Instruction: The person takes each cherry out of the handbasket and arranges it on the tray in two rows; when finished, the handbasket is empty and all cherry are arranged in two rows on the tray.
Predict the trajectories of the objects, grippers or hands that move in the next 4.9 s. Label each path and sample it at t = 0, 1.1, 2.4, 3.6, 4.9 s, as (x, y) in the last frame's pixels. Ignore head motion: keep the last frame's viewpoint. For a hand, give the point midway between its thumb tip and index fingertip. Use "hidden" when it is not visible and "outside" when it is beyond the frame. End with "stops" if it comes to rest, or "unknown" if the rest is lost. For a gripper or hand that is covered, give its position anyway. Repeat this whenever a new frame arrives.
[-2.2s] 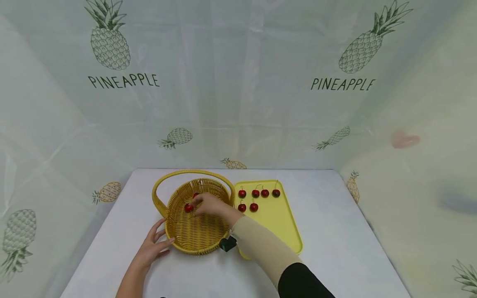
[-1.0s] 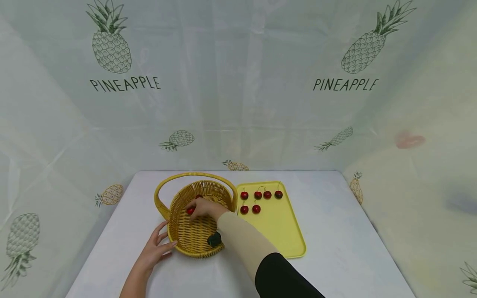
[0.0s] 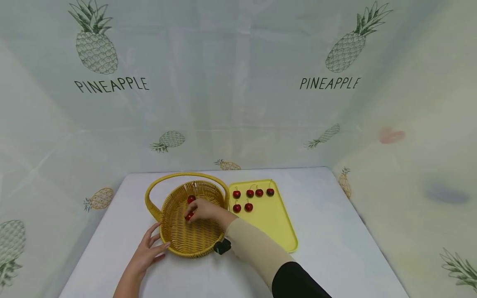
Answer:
dark red cherry: (189, 218) (210, 223) (248, 212) (264, 204) (261, 205)
right hand: (185, 223) (207, 229) (245, 215) (263, 207) (261, 207)

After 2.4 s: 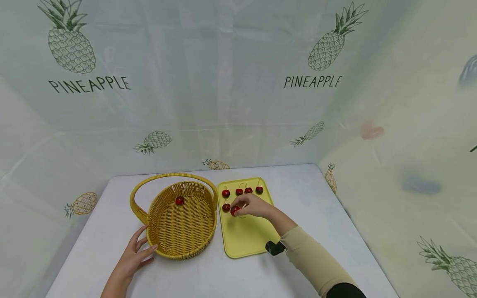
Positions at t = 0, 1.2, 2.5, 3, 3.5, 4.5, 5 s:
dark red cherry: (235, 211) (251, 203) stops
right hand: (233, 214) (251, 206) (249, 206) (249, 206) (250, 205) (215, 217) (190, 225)

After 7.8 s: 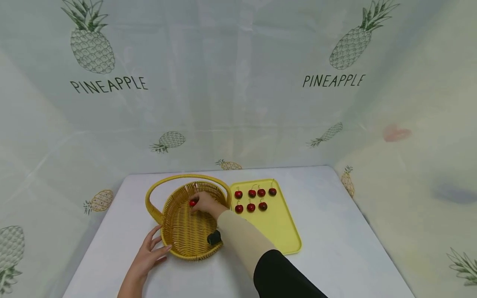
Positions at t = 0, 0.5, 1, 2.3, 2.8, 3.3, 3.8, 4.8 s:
red cherry: (193, 203) (195, 205) (197, 208) (213, 219) (232, 216) (256, 209) (273, 206) (276, 205)
right hand: (187, 209) (190, 209) (191, 215) (208, 223) (229, 219) (253, 211) (269, 209) (275, 208)

